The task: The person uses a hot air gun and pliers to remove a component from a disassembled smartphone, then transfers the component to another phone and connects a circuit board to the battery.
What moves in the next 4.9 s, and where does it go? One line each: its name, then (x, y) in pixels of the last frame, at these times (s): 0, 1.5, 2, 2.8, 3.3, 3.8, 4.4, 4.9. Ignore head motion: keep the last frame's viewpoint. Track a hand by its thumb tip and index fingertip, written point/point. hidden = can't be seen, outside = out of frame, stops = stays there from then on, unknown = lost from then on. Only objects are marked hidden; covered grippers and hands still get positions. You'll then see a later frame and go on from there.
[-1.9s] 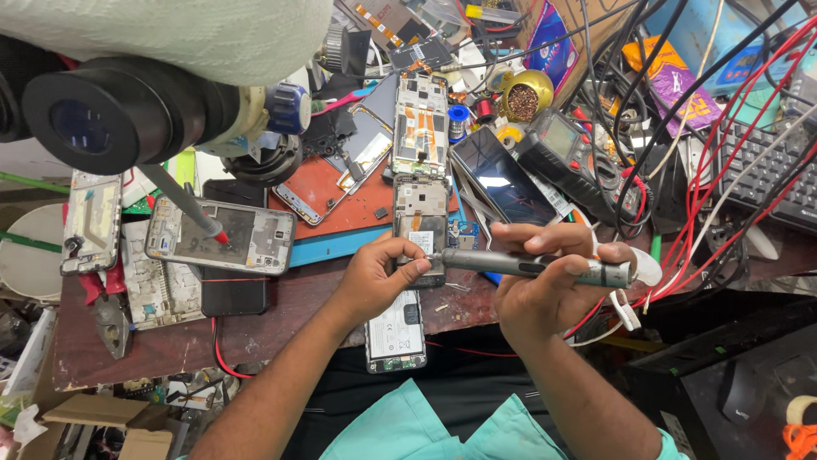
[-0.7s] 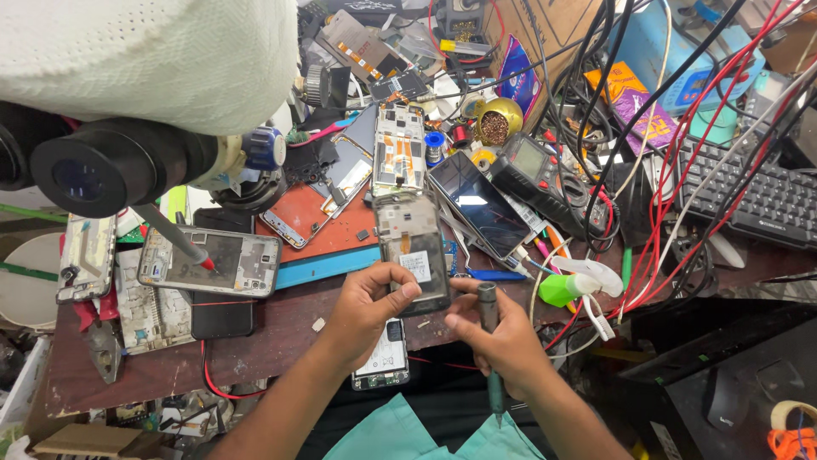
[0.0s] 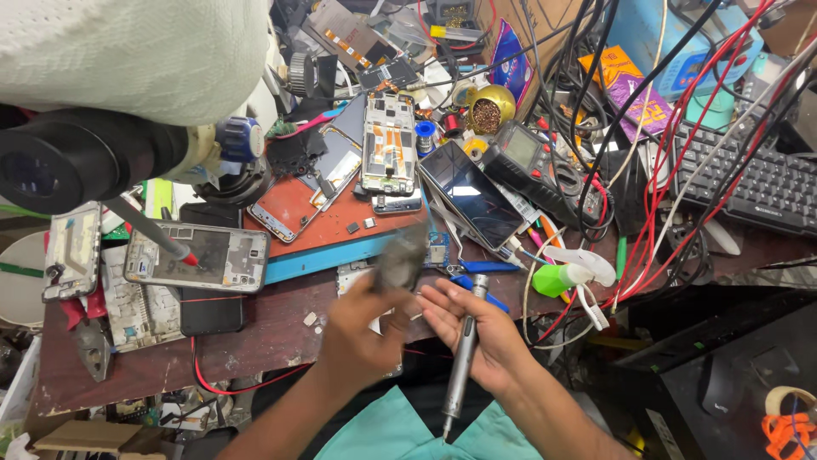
silver electric screwdriver: (463, 358) (521, 315) (501, 341) (491, 349) (465, 390) (518, 328) (482, 313) (480, 315)
black phone frame with white label: (401, 259) (461, 222) (452, 258) (435, 262) (326, 269) (336, 263) (331, 262) (330, 262)
left hand: (404, 302)/(402, 300) (399, 270)/(404, 273) (332, 205)/(339, 221) (390, 217)/(391, 204) (240, 231)/(353, 212) (266, 235)/(359, 210) (256, 241)/(350, 208) (259, 242)/(349, 209)
right hand: (460, 295)/(442, 288) (505, 264)/(505, 242) (492, 297)/(487, 277) (480, 302)/(467, 282) (450, 378)/(445, 379) (525, 330)/(530, 312) (490, 303)/(504, 282) (486, 307)/(501, 288)

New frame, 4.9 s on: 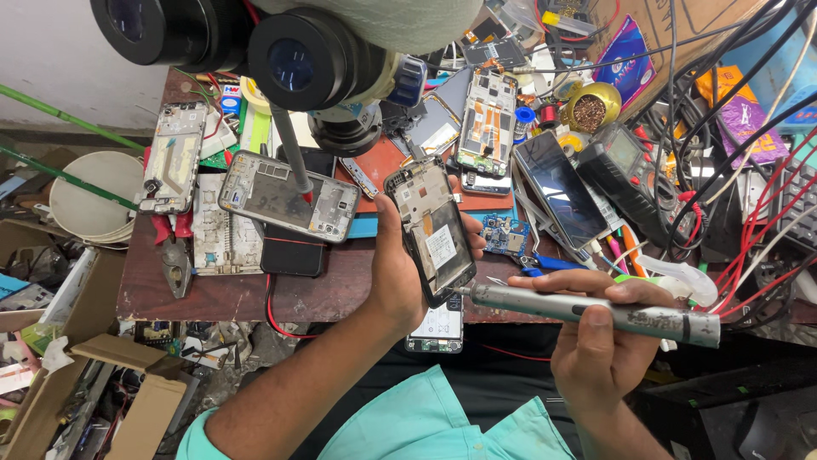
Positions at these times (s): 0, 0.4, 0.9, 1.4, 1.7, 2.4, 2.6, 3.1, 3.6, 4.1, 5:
silver electric screwdriver: (587, 310) (582, 316) (586, 319) (531, 267) (528, 264) (598, 253) (606, 249) (560, 256) (450, 143) (418, 146) (418, 146)
black phone frame with white label: (430, 230) (428, 231) (428, 231) (399, 212) (401, 211) (441, 329) (428, 302) (400, 247) (410, 239) (424, 249) (445, 230)
left hand: (373, 196)/(453, 182) (372, 199)/(456, 201) (372, 202)/(449, 193) (343, 182)/(420, 167) (346, 178)/(422, 164) (480, 269)/(481, 254) (444, 228)/(451, 221) (409, 195)/(423, 202) (379, 188)/(449, 195) (415, 212)/(442, 193) (454, 209)/(452, 179)
right hand: (597, 303)/(616, 288) (588, 311)/(609, 295) (597, 315)/(616, 298) (535, 255)/(544, 241) (534, 254)/(543, 242) (632, 243)/(632, 229) (634, 238)/(634, 226) (558, 208)/(565, 179) (456, 128)/(472, 96) (429, 266)/(432, 247) (458, 246)/(455, 240)

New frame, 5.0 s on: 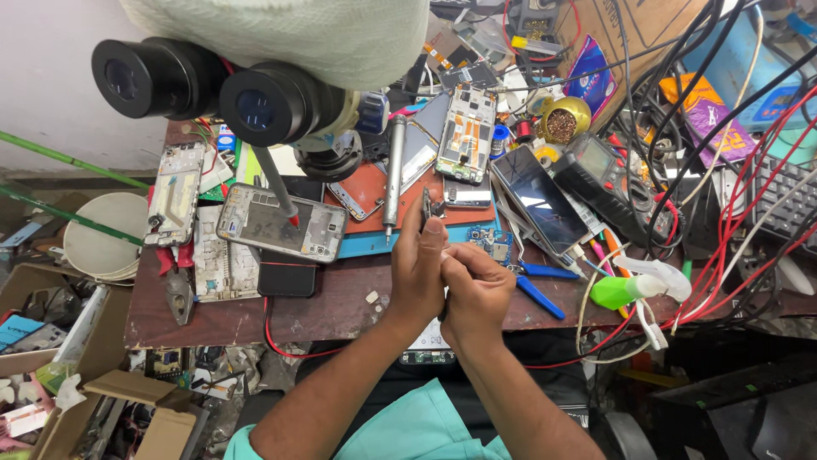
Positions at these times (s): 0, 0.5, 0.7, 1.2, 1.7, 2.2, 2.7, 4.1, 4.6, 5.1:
black phone frame with white label: (429, 243) (408, 238) (426, 249) (443, 266) (446, 277) (436, 279) (413, 277) (413, 308) (411, 253) (410, 255)
blue-handled cutting pliers: (535, 280) (528, 271) (526, 268) (546, 271) (544, 247) (543, 257) (533, 277) (530, 288) stops
left hand: (433, 222)/(433, 195) (381, 193)/(426, 190) (390, 191)/(447, 193) (391, 204)/(478, 195) (392, 201)/(486, 203) (375, 208)/(446, 177) (349, 216)/(387, 183) (353, 211)/(449, 175) (343, 211)/(396, 195) (346, 210)/(400, 198)
right hand: (444, 258)/(440, 252) (501, 251)/(505, 238) (518, 263)/(532, 257) (540, 278)/(553, 265) (568, 243)/(563, 237) (579, 245)/(552, 223) (559, 272)/(535, 238) (528, 299)/(520, 271) (524, 299)/(524, 274) (526, 297)/(530, 273)

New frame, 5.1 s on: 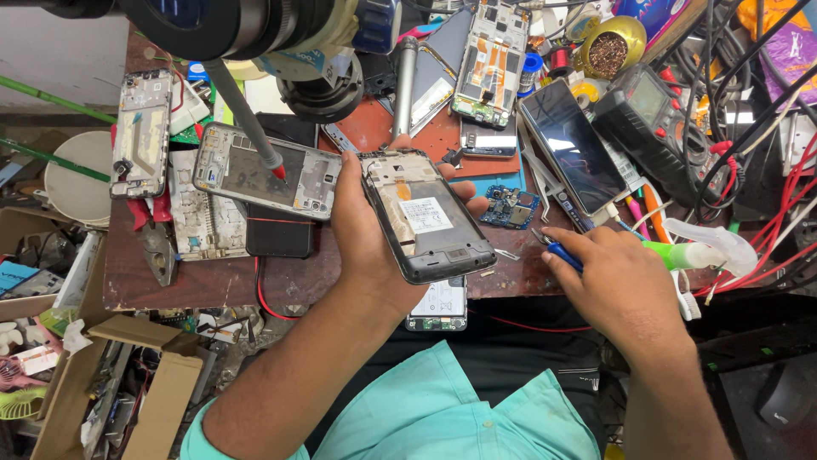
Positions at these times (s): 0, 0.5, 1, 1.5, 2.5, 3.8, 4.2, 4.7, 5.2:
black phone frame with white label: (421, 213) (391, 204) (367, 193) (404, 220) (410, 235) (458, 317) (466, 312) (449, 375) (448, 343)
blue-handled cutting pliers: (562, 254) (553, 253) (549, 249) (523, 302) (531, 304) (496, 344) (504, 344) (485, 330) (497, 358)
left hand: (345, 159)/(411, 144) (324, 133)/(371, 115) (292, 125)/(337, 104) (369, 162)/(358, 115) (373, 309)/(367, 170) (507, 429)/(499, 402) (499, 429)/(488, 408) (500, 432)/(471, 424) (497, 436)/(474, 427)
right hand: (549, 260)/(555, 233) (540, 271)/(547, 228) (538, 256)/(538, 229) (504, 345)/(490, 294) (505, 340)/(496, 291) (488, 367)/(463, 299) (490, 362)/(464, 294) (467, 343)/(458, 267) (488, 375)/(480, 329)

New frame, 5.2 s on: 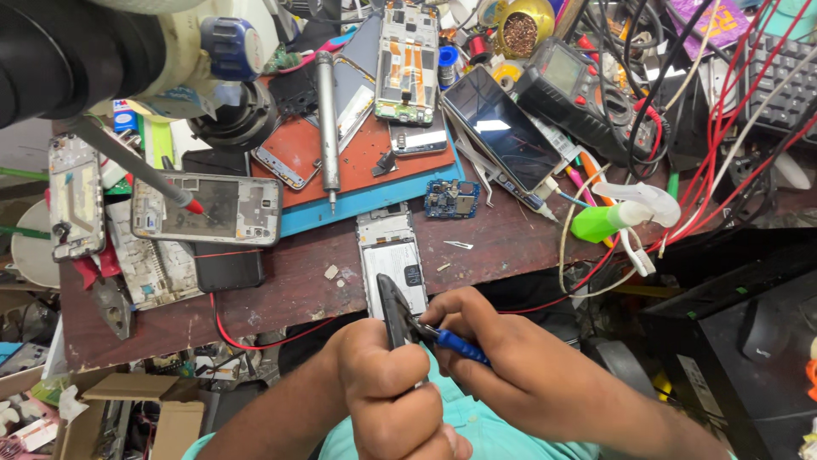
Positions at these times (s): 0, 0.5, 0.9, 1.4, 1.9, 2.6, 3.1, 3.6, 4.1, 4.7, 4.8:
black phone frame with white label: (400, 339) (407, 355) (399, 325) (435, 264) (398, 229) (394, 182) stops
blue-handled cutting pliers: (457, 344) (434, 334) (450, 296) (489, 228) (446, 199) (419, 146) (424, 146) (430, 144) (395, 137) (400, 145) (399, 147)
left hand: (457, 419)/(434, 415) (466, 380)/(427, 397) (489, 444)/(422, 410) (424, 212)/(455, 172) (339, 152)/(403, 143) (347, 132)/(389, 112) (349, 134)/(380, 116) (340, 131)/(376, 110) (345, 133)/(379, 116) stops
right hand: (450, 362)/(438, 319) (439, 357)/(391, 278) (445, 296)/(415, 243) (462, 241)/(480, 174) (432, 205)/(445, 166) (406, 165)/(412, 142) (394, 162)/(403, 151) (405, 163)/(408, 146) (395, 157)/(405, 148) (395, 159)/(405, 157) (395, 160)/(405, 156)

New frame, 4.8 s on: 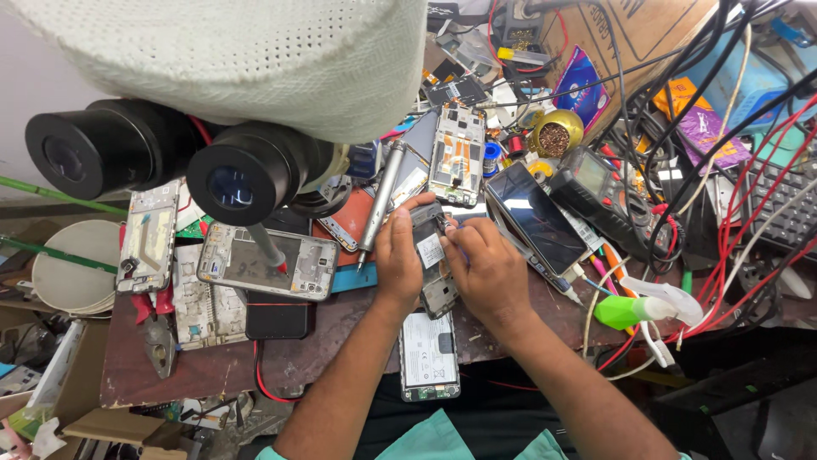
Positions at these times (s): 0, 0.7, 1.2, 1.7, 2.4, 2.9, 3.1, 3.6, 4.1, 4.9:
black phone frame with white label: (433, 258) (439, 259) (443, 267) (445, 274) (451, 273) (451, 274) (451, 274) (450, 275) (324, 384) (173, 252)
blue-handled cutting pliers: (448, 229) (470, 231) (498, 220) (506, 273) (514, 285) (517, 278) (516, 278) (555, 271) (552, 266) (612, 282)
small black phone speaker module: hidden (445, 202) (455, 214) (473, 247) (484, 249) (490, 249) (492, 249) (528, 227) (524, 228) (532, 301)
left hand: (398, 211)/(432, 199) (398, 207)/(422, 206) (420, 210)/(445, 215) (452, 240)/(453, 230) (453, 235)/(455, 226) (457, 240)/(456, 230) (457, 240)/(457, 229) (448, 220)/(443, 197) (332, 346)/(329, 284) (199, 220)/(152, 176)
right hand: (443, 240)/(452, 237) (446, 231)/(468, 192) (464, 221)/(485, 200) (491, 275)/(498, 278) (480, 262)/(507, 266) (484, 256)/(508, 259) (483, 256)/(510, 258) (535, 239)/(554, 251) (530, 234)/(553, 251) (526, 320)/(558, 346)

